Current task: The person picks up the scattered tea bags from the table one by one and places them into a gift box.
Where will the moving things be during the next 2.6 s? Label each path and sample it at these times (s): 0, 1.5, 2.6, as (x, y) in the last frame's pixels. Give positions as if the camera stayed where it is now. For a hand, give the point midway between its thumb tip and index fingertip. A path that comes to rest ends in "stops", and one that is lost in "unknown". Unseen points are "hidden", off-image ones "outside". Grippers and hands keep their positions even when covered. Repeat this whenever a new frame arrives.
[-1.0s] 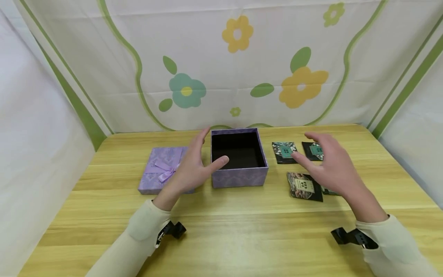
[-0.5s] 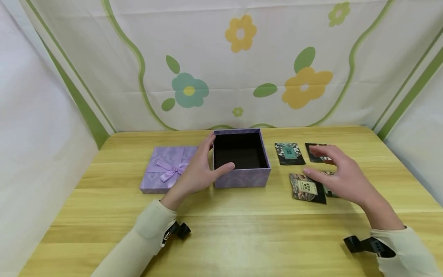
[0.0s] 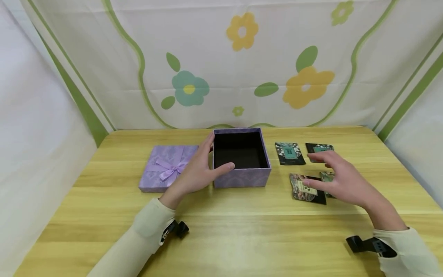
right hand: (308, 170) (304, 190) (303, 184)

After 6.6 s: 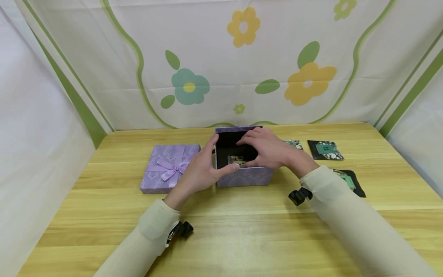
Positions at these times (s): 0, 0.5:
right hand: (240, 156) (256, 142)

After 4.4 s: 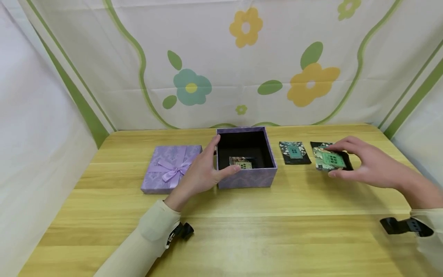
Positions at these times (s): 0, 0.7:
black tea bag with light green label: (333, 159) (302, 145)
right hand: (330, 162) (298, 147)

